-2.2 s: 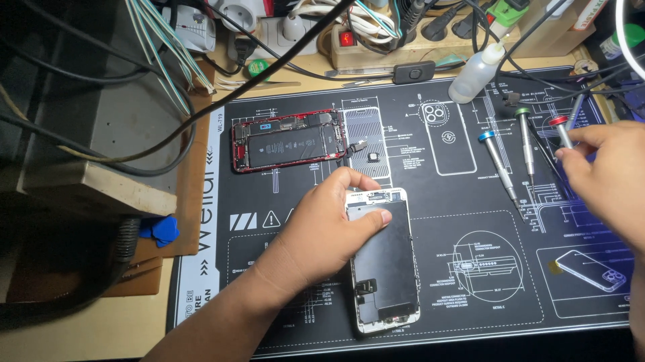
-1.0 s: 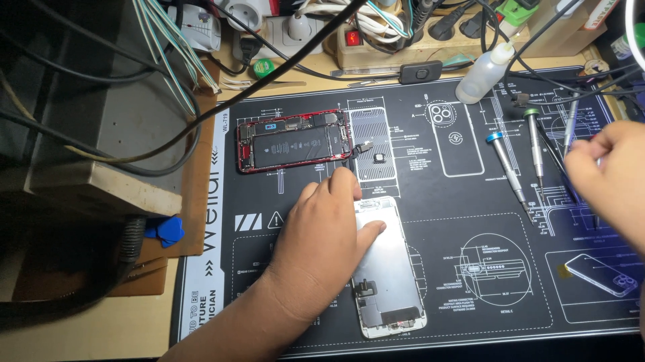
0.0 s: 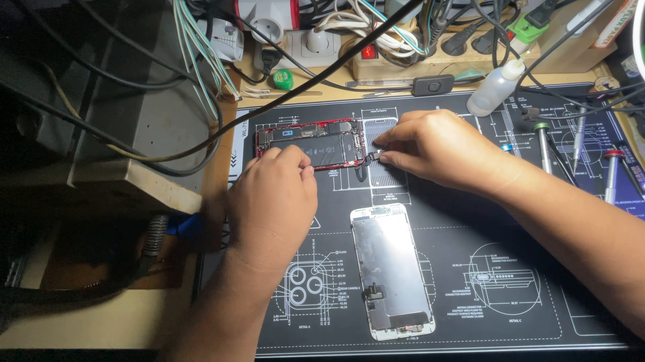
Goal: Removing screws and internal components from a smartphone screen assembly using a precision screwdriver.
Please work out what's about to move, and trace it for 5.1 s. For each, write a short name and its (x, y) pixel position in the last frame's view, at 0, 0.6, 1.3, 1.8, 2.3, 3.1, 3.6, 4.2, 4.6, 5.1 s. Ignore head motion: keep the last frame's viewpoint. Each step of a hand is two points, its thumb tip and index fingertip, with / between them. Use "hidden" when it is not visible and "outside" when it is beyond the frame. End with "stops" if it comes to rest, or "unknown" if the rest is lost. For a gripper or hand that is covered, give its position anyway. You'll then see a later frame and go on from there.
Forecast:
black front camera flex cable: (371, 158) (377, 156) (372, 174) hidden hidden (369, 167) (371, 167) (372, 169) stops
left hand: (306, 172)/(303, 172) (341, 169)/(341, 168) (361, 183)/(362, 173) (351, 172)/(353, 170) (351, 168)/(352, 170) (360, 173)/(357, 167) (363, 170)/(358, 168) (364, 169)/(365, 166) (365, 167)/(365, 164) (370, 172)/(368, 164)
right hand: (384, 158)/(377, 143) (389, 154)/(383, 146) (384, 171)/(377, 160) (405, 162)/(399, 159) (401, 173)/(403, 170) (395, 166)/(391, 160) (394, 175)/(391, 168) (394, 172)/(391, 165) (394, 175)/(394, 163) (395, 173)/(398, 167)

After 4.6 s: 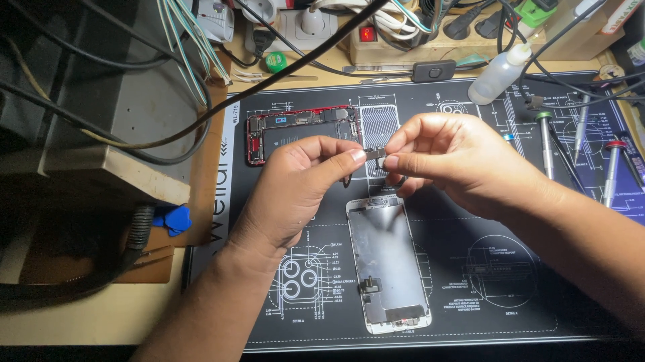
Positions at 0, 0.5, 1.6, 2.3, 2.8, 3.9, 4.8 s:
left hand: (361, 155)/(361, 152) (366, 161)/(364, 152) (361, 153)/(361, 149) (365, 159)/(363, 154) (366, 165)/(362, 147) (373, 162)/(372, 147) (379, 180)/(372, 158)

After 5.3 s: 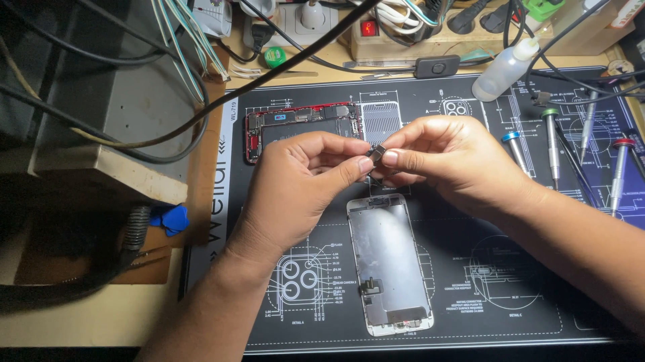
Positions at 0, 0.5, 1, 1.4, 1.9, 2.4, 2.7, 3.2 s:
black front camera flex cable: (374, 156) (374, 154) (374, 148) (373, 148) (372, 185) (371, 202) stops
left hand: (369, 163)/(368, 148) (364, 155)/(368, 144) (366, 154)/(365, 144) (362, 152)/(364, 148) (367, 185)/(367, 188) (352, 202)/(362, 207) stops
right hand: (389, 161)/(384, 153) (389, 157)/(389, 151) (392, 150)/(395, 146) (393, 147)/(396, 144) (468, 169)/(474, 173) (464, 170)/(485, 170) (398, 245)/(402, 188) (391, 244)/(400, 197)

